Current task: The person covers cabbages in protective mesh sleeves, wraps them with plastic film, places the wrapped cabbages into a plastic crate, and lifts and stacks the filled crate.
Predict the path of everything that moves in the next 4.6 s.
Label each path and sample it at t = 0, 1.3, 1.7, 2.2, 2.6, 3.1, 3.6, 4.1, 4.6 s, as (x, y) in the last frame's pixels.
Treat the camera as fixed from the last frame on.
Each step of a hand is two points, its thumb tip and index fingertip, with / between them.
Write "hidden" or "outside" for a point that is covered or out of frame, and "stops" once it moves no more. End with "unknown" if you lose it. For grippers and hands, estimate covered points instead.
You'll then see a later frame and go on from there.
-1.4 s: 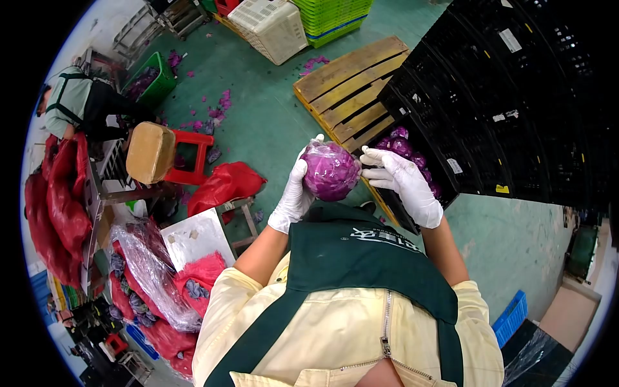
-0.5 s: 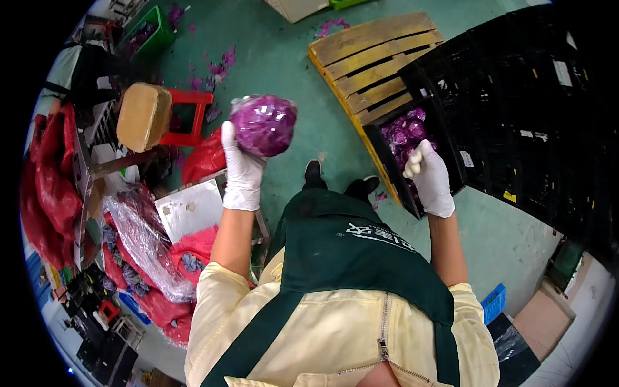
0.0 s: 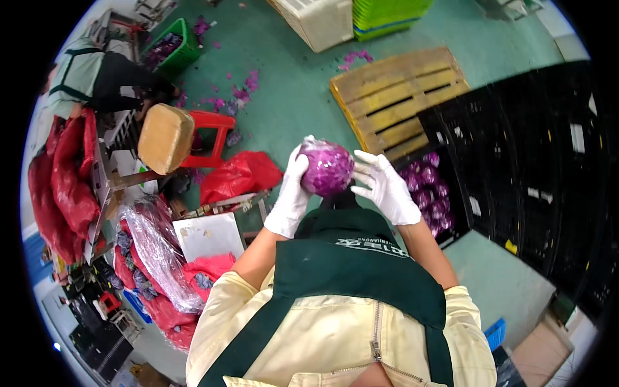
film-wrapped purple cabbage: (327, 168) (159, 2) (140, 0) outside outside outside (95, 28) (91, 40) (90, 39)
left hand: (302, 155)/(311, 140) (157, 0)/(153, 7) (129, 6)/(138, 3) outside outside outside (96, 26)/(92, 32) (92, 38)/(88, 45) (93, 43)/(92, 44)
right hand: (381, 155)/(357, 155) outside outside outside outside outside (97, 25)/(94, 29) (92, 37)/(89, 43) (101, 29)/(98, 33)

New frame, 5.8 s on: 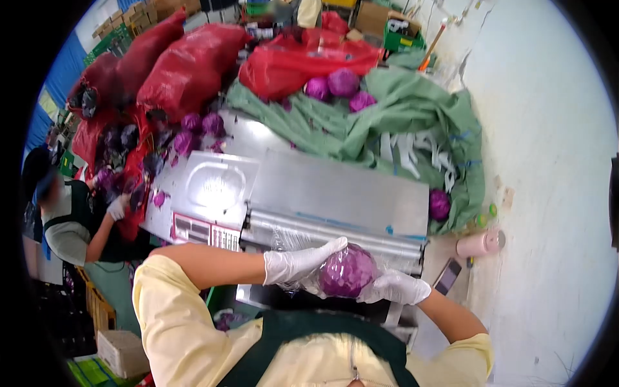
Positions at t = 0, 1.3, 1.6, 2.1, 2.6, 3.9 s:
film-wrapped purple cabbage: (347, 271) (320, 367) outside outside outside (67, 313)
clear plastic film: (334, 271) (320, 365) outside outside outside (67, 313)
left hand: (345, 241)/(348, 267) (319, 364)/(325, 356) (280, 384)/(283, 381) outside outside (67, 317)/(67, 320)
right hand: (373, 291)/(355, 272) (324, 350)/(324, 352) outside outside (139, 378)/(143, 384) (66, 310)/(70, 310)

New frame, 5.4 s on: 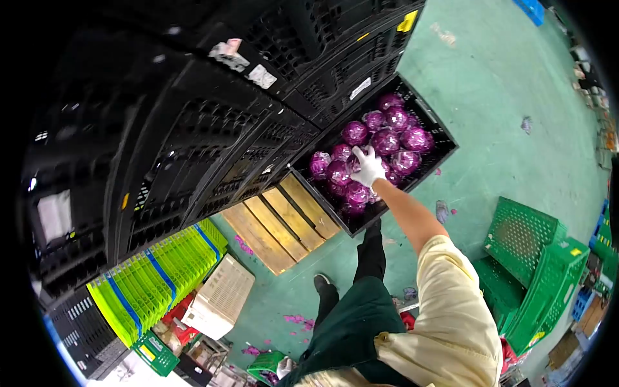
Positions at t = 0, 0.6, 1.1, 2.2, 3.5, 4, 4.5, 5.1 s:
film-wrapped purple cabbage: (359, 164) (333, 182) hidden hidden hidden hidden hidden hidden
black folding crate: (199, 382) (199, 382) (199, 382) (199, 382) (209, 377) (203, 374) (204, 372) outside
clear plastic film: (359, 164) (333, 182) hidden hidden hidden hidden hidden hidden
left hand: (291, 356)/(291, 355) (316, 367)/(316, 365) outside outside outside (203, 377)/(206, 376) (200, 369)/(203, 369) outside
right hand: (354, 177)/(355, 148) (335, 206)/(334, 194) (333, 335)/(335, 333) (236, 381)/(240, 379) (206, 374)/(207, 372) (206, 368)/(208, 366) (206, 367)/(209, 365) (196, 379)/(200, 378)

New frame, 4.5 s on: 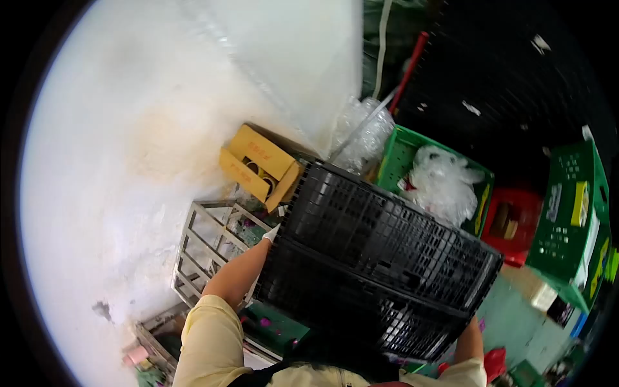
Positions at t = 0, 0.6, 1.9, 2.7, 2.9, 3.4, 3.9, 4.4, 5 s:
black folding crate: (375, 263) (271, 331) (179, 321) (187, 305) (183, 309) (190, 310) (175, 371) stops
left hand: (301, 213)/(312, 222) (211, 315)/(225, 315) (161, 312)/(156, 310) (208, 343)/(205, 338) (192, 340)/(192, 344) outside/(165, 382) outside outside outside
right hand: (479, 288)/(465, 281) (406, 292)/(389, 285) (188, 322)/(179, 316) (202, 326)/(200, 320) (193, 320)/(194, 316) (180, 305)/(173, 296) (168, 386)/(166, 383) (182, 380)/(180, 377) (181, 378)/(170, 377)

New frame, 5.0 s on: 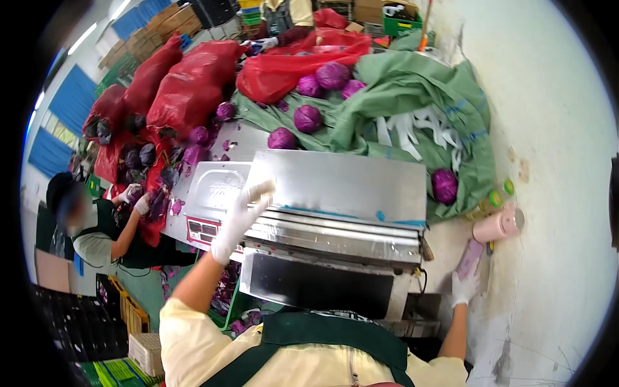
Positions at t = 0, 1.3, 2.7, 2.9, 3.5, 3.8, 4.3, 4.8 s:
round purple cabbage: hidden hidden hidden (219, 185) (219, 185) (219, 185) (228, 198) (215, 241)
white foam mesh sleeve: hidden hidden (431, 110) (414, 142) (330, 307) (296, 257) (223, 190) (219, 246)
left hand: (270, 198)/(271, 183) (215, 201)/(194, 180) (192, 178)/(190, 172) (249, 172)/(249, 153) (289, 257)/(291, 253) (214, 253)/(224, 254) (194, 207)/(199, 211) (180, 224)/(202, 222)
right hand: (455, 274)/(479, 258) (430, 248)/(435, 230) (439, 109)/(435, 107) (427, 137)/(431, 132) (293, 266)/(293, 242) (244, 243)/(246, 242) (210, 174)/(224, 177) (191, 232)/(194, 235)

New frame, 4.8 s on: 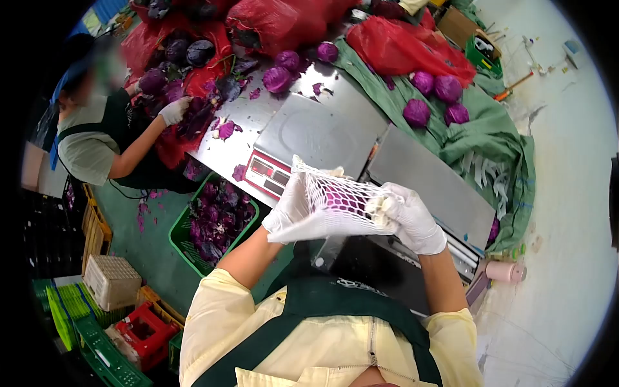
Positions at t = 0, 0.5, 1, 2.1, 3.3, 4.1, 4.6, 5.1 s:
round purple cabbage: (343, 200) (438, 226) (453, 163) (446, 159) stops
white foam mesh sleeve: (334, 205) (427, 217) (442, 155) stops
purple cabbage with pale stem: (493, 230) (493, 230) (502, 215) (507, 196) (516, 220) stops
white foam mesh sleeve: hidden hidden hidden hidden (529, 251) (479, 302) (483, 280) (490, 195)
left hand: (299, 157)/(345, 170) (474, 209)/(463, 168) (490, 169)/(487, 142) (503, 218)/(526, 177) (523, 247)/(520, 246) (507, 275)/(508, 271) (494, 250)/(489, 252) (481, 180)/(468, 188)
right hand: (381, 193)/(373, 196) (492, 213)/(480, 203) (510, 197)/(516, 191) (508, 211)/(517, 179) (539, 253)/(534, 245) (508, 277)/(513, 259) (507, 264)/(502, 257) (502, 205)/(496, 200)

